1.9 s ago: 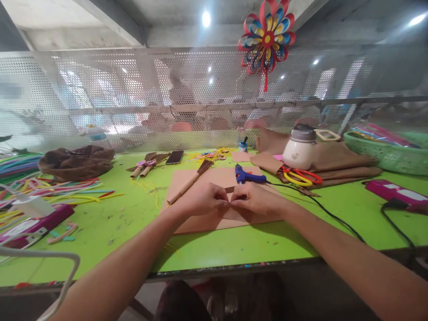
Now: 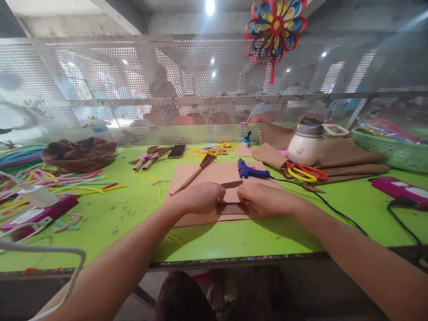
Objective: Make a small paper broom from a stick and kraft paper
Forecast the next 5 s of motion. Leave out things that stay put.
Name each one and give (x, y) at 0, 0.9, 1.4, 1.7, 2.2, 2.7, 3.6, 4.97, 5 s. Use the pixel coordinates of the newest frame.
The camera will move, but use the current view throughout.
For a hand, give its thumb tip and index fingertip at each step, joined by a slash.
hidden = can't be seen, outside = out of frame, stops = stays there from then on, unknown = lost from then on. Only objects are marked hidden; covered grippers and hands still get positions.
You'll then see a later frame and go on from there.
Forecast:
small folded kraft paper strip: (231, 203) (230, 190) (233, 185) (234, 189) (234, 188) (234, 183) (235, 186) (233, 203) (234, 202)
left hand: (214, 205)/(219, 207) (231, 191)/(218, 201) (235, 187)/(224, 202) (236, 193)/(229, 204) (235, 193)/(227, 205) (234, 190)/(224, 199) (233, 188)/(236, 191) (229, 200)/(225, 206) (228, 201)/(224, 206)
right hand: (244, 205)/(248, 207) (240, 190)/(240, 195) (236, 187)/(246, 200) (237, 190)/(247, 200) (237, 192)/(239, 199) (241, 181)/(246, 187) (241, 195)/(238, 200) (239, 203)/(243, 206) (239, 203)/(243, 206)

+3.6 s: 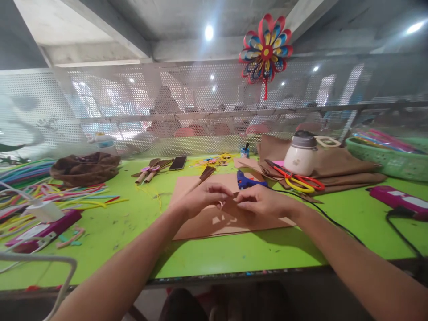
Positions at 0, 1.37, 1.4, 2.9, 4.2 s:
small folded kraft paper strip: (234, 198) (234, 215) (234, 214) (232, 201) (235, 199)
left hand: (232, 200)/(235, 203) (229, 213)/(225, 218) (228, 213)/(225, 218) (233, 201)/(222, 215) (233, 204)/(228, 214)

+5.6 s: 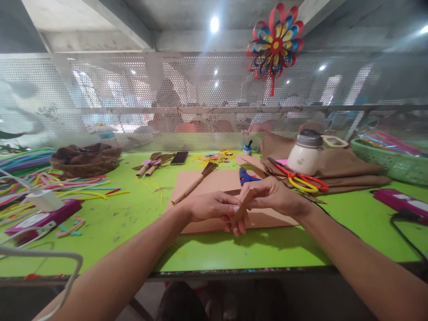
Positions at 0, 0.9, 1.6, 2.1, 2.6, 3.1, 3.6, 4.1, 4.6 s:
small folded kraft paper strip: (241, 210) (233, 209) (237, 213) (237, 211) (237, 210) (234, 197) (237, 196) stops
left hand: (243, 211)/(247, 222) (226, 209)/(225, 211) (232, 210)/(227, 214) (224, 210)/(227, 214) (223, 211)/(228, 213) (236, 195)/(225, 211) (236, 196)/(228, 207) (238, 201)/(235, 207) (236, 204)/(229, 211)
right hand: (250, 207)/(244, 209) (241, 210)/(238, 215) (243, 211)/(248, 216) (249, 212)/(252, 214) (247, 213)/(250, 214) (245, 200)/(243, 206) (241, 196)/(242, 204) (242, 198)/(242, 202) (242, 199)/(251, 206)

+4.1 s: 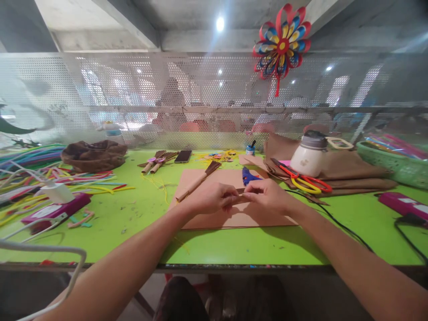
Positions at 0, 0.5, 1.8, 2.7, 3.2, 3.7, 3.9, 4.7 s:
small folded kraft paper strip: (240, 197) (241, 197) (249, 194) (239, 209) stops
left hand: (241, 198)/(238, 205) (238, 202)/(231, 209) (247, 207)/(246, 217) (234, 210)/(235, 214) (238, 209)/(236, 215) (230, 208)/(229, 213) (226, 207)/(230, 212) (234, 203)/(230, 210)
right hand: (244, 196)/(245, 200) (244, 197)/(253, 204) (252, 200)/(248, 206) (240, 209)/(241, 214) (243, 208)/(242, 213) (249, 210)/(253, 213) (252, 211)/(257, 213) (249, 207)/(253, 211)

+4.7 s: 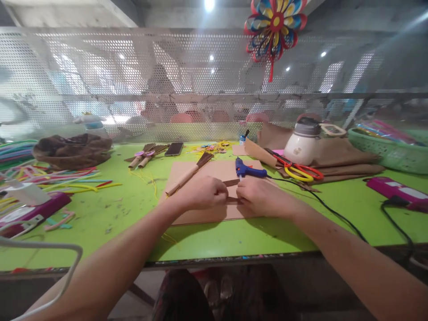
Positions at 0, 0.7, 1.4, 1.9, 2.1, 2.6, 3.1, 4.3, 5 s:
small folded kraft paper strip: (232, 200) (230, 194) (232, 197) (231, 197) (231, 197) (238, 193) (233, 192) (233, 204) (232, 204)
left hand: (226, 196)/(222, 203) (231, 194)/(223, 203) (233, 198)/(230, 204) (224, 200)/(221, 205) (225, 200)/(221, 205) (227, 200)/(225, 205) (231, 191)/(233, 195) (225, 203)/(225, 207) (229, 202)/(229, 208)
right hand: (241, 199)/(246, 203) (233, 194)/(233, 197) (235, 199)/(234, 200) (239, 197)/(241, 200) (243, 196)/(240, 198) (246, 197)/(234, 189) (237, 198)/(236, 201) (239, 202)/(239, 206) (236, 202)/(236, 205)

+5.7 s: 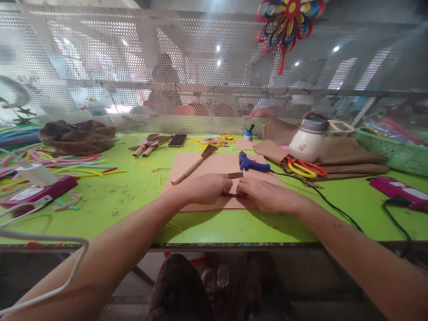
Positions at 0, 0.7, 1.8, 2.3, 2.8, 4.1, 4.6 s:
small folded kraft paper strip: (232, 195) (234, 193) (233, 193) (233, 181) (239, 178) (240, 174) (239, 170)
left hand: (224, 194)/(226, 198) (231, 192)/(224, 197) (222, 193)/(223, 196) (236, 181)/(233, 197) (241, 182)/(232, 192) (244, 182)/(241, 187) (235, 176)/(230, 185)
right hand: (243, 200)/(244, 201) (239, 194)/(241, 196) (244, 192)/(242, 195) (244, 183)/(240, 187) (245, 181)/(236, 173) (240, 170)/(243, 175) (250, 161)/(249, 168)

